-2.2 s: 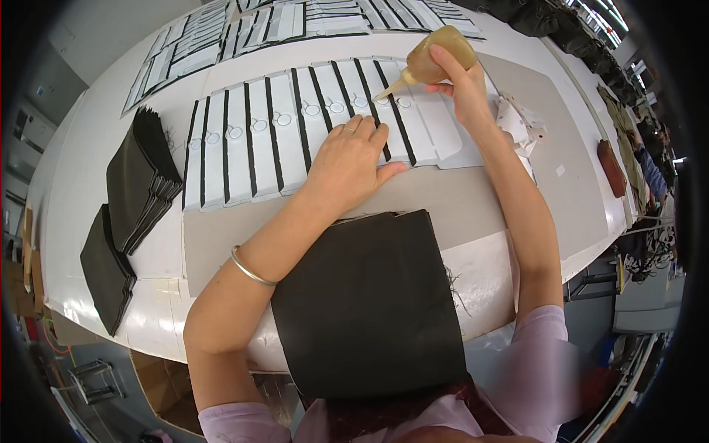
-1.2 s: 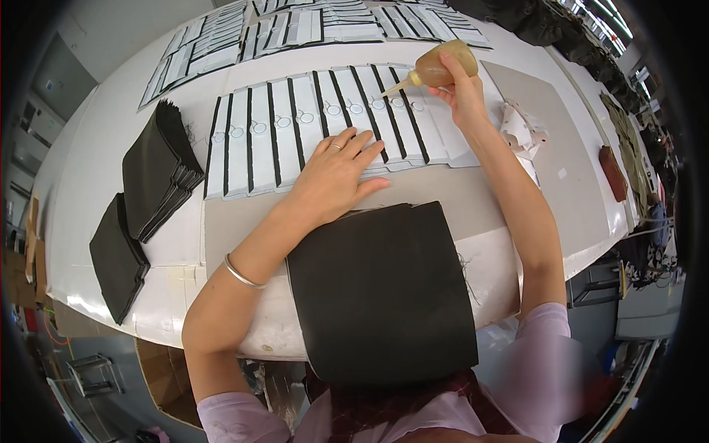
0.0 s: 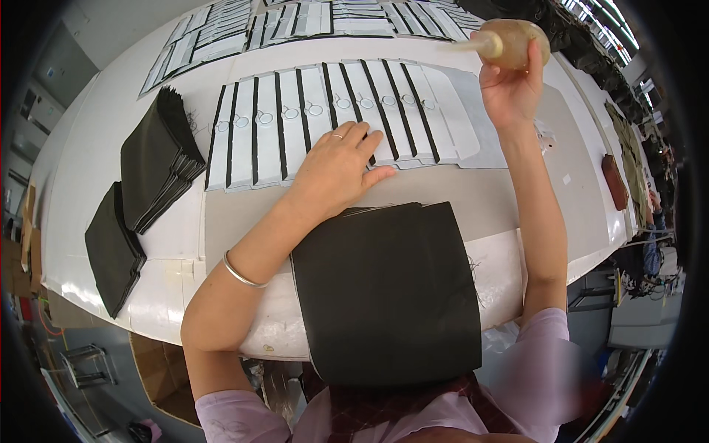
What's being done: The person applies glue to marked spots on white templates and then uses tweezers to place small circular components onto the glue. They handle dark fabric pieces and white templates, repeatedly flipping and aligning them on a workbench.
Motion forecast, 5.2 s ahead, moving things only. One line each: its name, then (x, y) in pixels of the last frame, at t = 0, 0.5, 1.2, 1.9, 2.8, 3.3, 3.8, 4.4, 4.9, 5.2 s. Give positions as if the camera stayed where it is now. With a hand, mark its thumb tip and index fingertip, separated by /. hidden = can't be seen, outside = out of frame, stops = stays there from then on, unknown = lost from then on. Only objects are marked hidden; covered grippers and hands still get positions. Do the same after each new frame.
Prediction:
amber glue squeeze bottle: (510, 45) (432, 60) (426, 64) (408, 54) (415, 59) (392, 48) (380, 56) (376, 57) (361, 48) (356, 53)
left hand: (388, 172)/(378, 135) (383, 167)/(366, 135) (382, 166)/(364, 135) (372, 167)/(344, 137) (372, 170)/(345, 138) (334, 188)/(316, 145) (342, 190)/(322, 146) (343, 190)/(322, 146) (342, 186)/(310, 144) (344, 186)/(312, 143)
right hand: (527, 42)/(497, 27) (432, 48)/(431, 48) (426, 51)/(424, 50) (408, 41)/(407, 42) (418, 47)/(410, 48) (393, 35)/(388, 38) (377, 46)/(380, 45) (374, 47)/(373, 43) (357, 37)/(360, 37) (351, 44)/(357, 40)

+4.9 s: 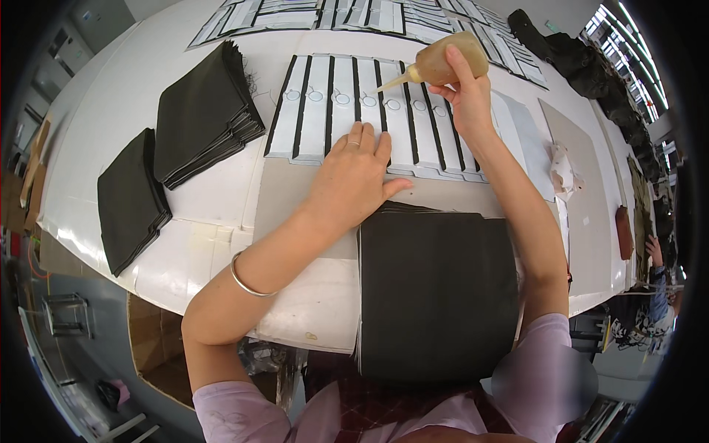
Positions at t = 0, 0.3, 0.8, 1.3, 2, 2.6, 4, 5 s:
amber glue squeeze bottle: (446, 60) (439, 62) (429, 63) (467, 37) (410, 54) (402, 55) (374, 49) (356, 38)
left hand: (405, 184)/(382, 136) (406, 184)/(384, 136) (406, 184)/(383, 135) (404, 177)/(373, 133) (400, 175)/(363, 133) (398, 175)/(363, 133) (400, 174)/(363, 127) (405, 172)/(365, 125)
right hand: (450, 49)/(444, 49) (439, 53)/(438, 50) (429, 53)/(427, 51) (485, 28)/(459, 24) (409, 44)/(408, 43) (401, 43)/(397, 44) (372, 38)/(370, 39) (349, 26)/(354, 26)

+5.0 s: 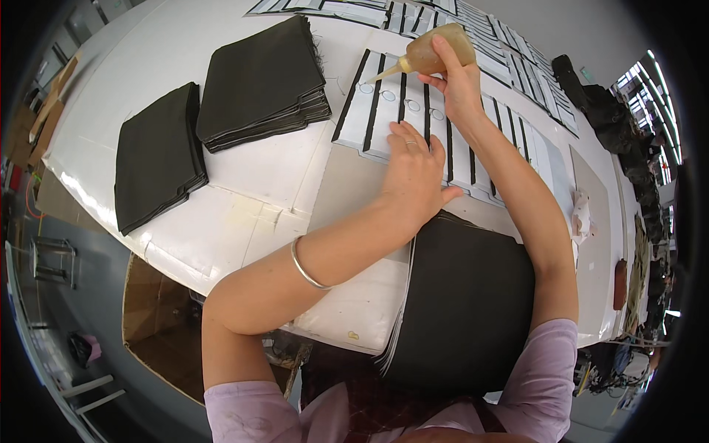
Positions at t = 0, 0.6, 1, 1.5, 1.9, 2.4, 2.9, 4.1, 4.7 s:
amber glue squeeze bottle: (436, 51) (424, 55) (505, 51) (498, 81) (479, 78) (489, 84) (617, 213) (601, 269) (601, 269)
red-handled thread snips: hidden hidden hidden hidden hidden hidden (580, 303) (594, 313) (564, 341)
left hand: (454, 189)/(426, 135) (455, 188)/(427, 136) (451, 189)/(425, 136) (447, 189)/(422, 136) (447, 188)/(424, 136) (447, 187)/(425, 137) (429, 182)/(411, 134) (515, 292)/(510, 290) (510, 306)/(508, 300)
right hand: (436, 38)/(434, 38) (423, 44)/(419, 45) (521, 41)/(498, 36) (501, 69)/(487, 71) (481, 63)/(470, 67) (496, 69)/(478, 71) (612, 208)/(623, 193) (576, 302)/(577, 296) (531, 331)/(540, 316)

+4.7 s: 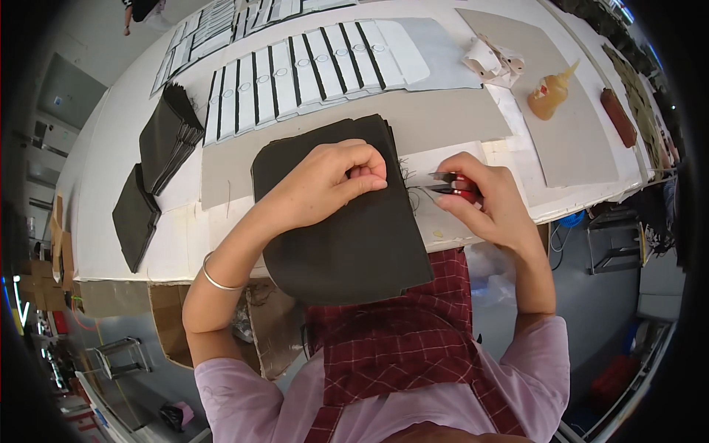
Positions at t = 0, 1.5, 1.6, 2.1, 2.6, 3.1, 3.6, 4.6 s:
red-handled thread snips: (456, 187) (455, 270) (455, 269) (440, 289) (434, 224) (492, 198) (335, 280) (335, 283)
black fabric panel with white backing: (341, 218) (341, 218) (341, 218) (332, 210) (294, 208) (360, 214) stops
left hand: (381, 183)/(377, 178) (185, 315)/(179, 315) (178, 316)/(174, 318) (417, 224)/(373, 236) (310, 148)/(312, 181) (267, 263)/(266, 266) (278, 228)/(269, 223) (283, 230)/(278, 226)
right hand: (439, 199)/(448, 178) (418, 274)/(432, 254) (415, 270)/(433, 255) (406, 286)/(428, 271) (397, 243)/(427, 232) (473, 191)/(495, 200) (353, 260)/(337, 245) (352, 264)/(324, 244)

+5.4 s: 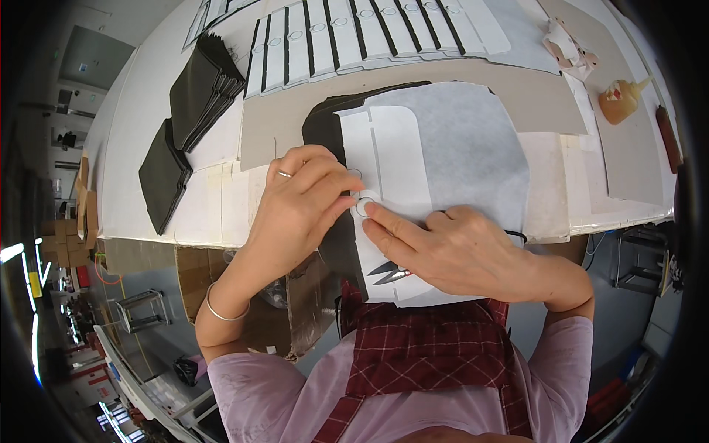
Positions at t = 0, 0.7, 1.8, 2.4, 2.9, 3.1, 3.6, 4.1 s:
red-handled thread snips: (400, 271) (400, 271) (405, 272) (404, 270) (402, 180) (387, 168) (383, 161) (426, 123)
left hand: (346, 200)/(351, 185) (352, 197)/(350, 188) (348, 196)/(343, 183) (325, 205)/(314, 189) (339, 184)/(334, 177) (341, 180)/(337, 173) (342, 178)/(337, 172) (250, 209)/(245, 200)
right hand: (415, 247)/(389, 221) (413, 246)/(394, 222) (416, 247)/(393, 224) (418, 247)/(393, 224) (399, 213)/(420, 185) (382, 190)/(423, 168) (373, 182)/(411, 166) (414, 147)/(440, 131)

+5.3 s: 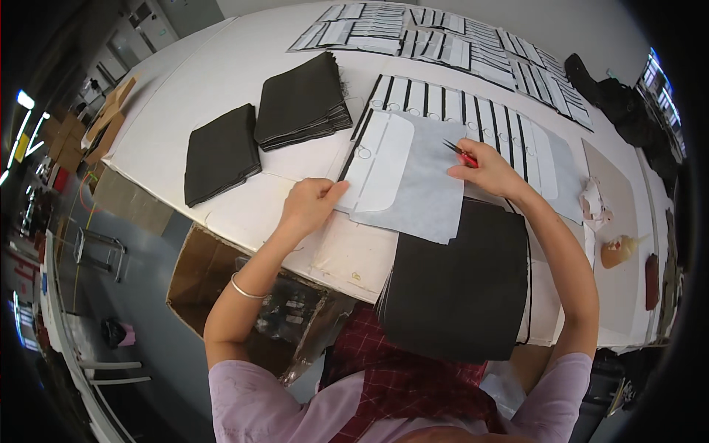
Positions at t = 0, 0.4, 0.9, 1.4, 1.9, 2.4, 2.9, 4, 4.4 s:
red-handled thread snips: (465, 156) (460, 156) (553, 250) (538, 312) (569, 322) (569, 323) (561, 320) (570, 315) (571, 312)
stack of black fabric panels: (454, 280) (454, 280) (454, 280) (473, 290) (503, 293) (505, 293) (504, 290) (516, 292) (516, 292)
left hand: (344, 184)/(329, 206) (333, 185)/(314, 207) (384, 317)/(382, 264) (414, 331)/(421, 275) (399, 166)/(395, 133) (377, 230)/(378, 177) (395, 220)/(395, 171) (546, 296)/(546, 292) (550, 289)/(549, 286)
right hand: (452, 172)/(471, 164) (444, 172)/(465, 168) (533, 250)/(544, 246) (516, 312)/(535, 312) (549, 309)/(564, 320) (549, 311)/(563, 321) (547, 311)/(559, 323) (562, 318)/(569, 315) (562, 315)/(568, 311)

